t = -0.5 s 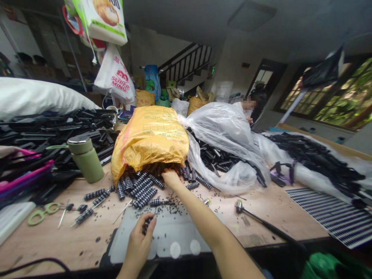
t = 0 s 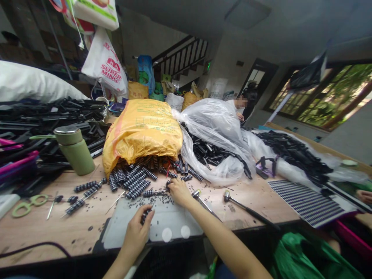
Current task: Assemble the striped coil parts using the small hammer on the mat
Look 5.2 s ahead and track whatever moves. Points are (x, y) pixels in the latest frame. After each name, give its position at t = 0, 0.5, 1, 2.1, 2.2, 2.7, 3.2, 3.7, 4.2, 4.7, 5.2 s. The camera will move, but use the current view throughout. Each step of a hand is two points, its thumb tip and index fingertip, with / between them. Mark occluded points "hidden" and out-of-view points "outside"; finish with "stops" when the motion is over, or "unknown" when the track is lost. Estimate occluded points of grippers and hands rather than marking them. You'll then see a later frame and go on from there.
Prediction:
black-and-white striped coil part: (145, 215) (150, 212) (155, 209) (151, 207) (153, 207) (155, 207) (147, 205) (157, 211) (164, 206) (170, 205) (170, 206)
left hand: (154, 211)/(153, 208) (158, 207)/(157, 206) (160, 209)/(160, 199) (159, 204)/(160, 200) (159, 203)/(160, 196) (160, 205)/(160, 195) (153, 201)/(154, 195) (163, 208)/(164, 200) (169, 203)/(170, 195) (172, 207)/(173, 197) (173, 208)/(174, 197)
right hand: (171, 188)/(168, 188) (161, 195)/(159, 192) (162, 198)/(159, 202) (171, 182)/(167, 184) (167, 185)/(165, 185) (161, 200)/(158, 199) (162, 186)/(159, 181) (167, 207)/(157, 203) (173, 205)/(165, 199) (177, 202)/(173, 196) (178, 201)/(175, 197)

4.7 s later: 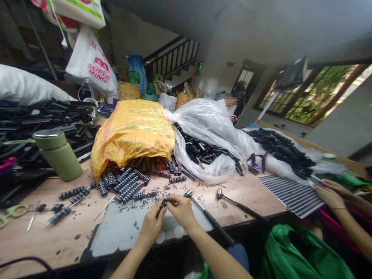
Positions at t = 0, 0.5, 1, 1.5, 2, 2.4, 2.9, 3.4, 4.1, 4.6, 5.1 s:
black-and-white striped coil part: (162, 207) (162, 208) (162, 210) (161, 210) (161, 211) (159, 211) (152, 206) (165, 206) (172, 225) (173, 225) (177, 222)
long black plastic housing: hidden hidden hidden hidden hidden hidden (177, 159) (173, 217) (175, 221) (177, 222) (180, 218)
left hand: (164, 209)/(166, 198) (165, 209)/(167, 198) (166, 210)/(167, 200) (163, 213)/(164, 204) (164, 213)/(165, 204) (162, 212)/(163, 200) (156, 207)/(156, 196) (178, 210)/(174, 206) (178, 203)/(180, 205) (181, 208)/(183, 205) (180, 221)/(182, 208)
right hand: (169, 203)/(165, 198) (170, 202)/(167, 198) (171, 205)/(164, 203) (170, 209)/(162, 205) (169, 206)/(166, 202) (170, 200)/(164, 196) (176, 166)/(173, 166) (169, 239)/(175, 195) (171, 251)/(178, 198) (173, 248)/(180, 201) (175, 232)/(181, 205)

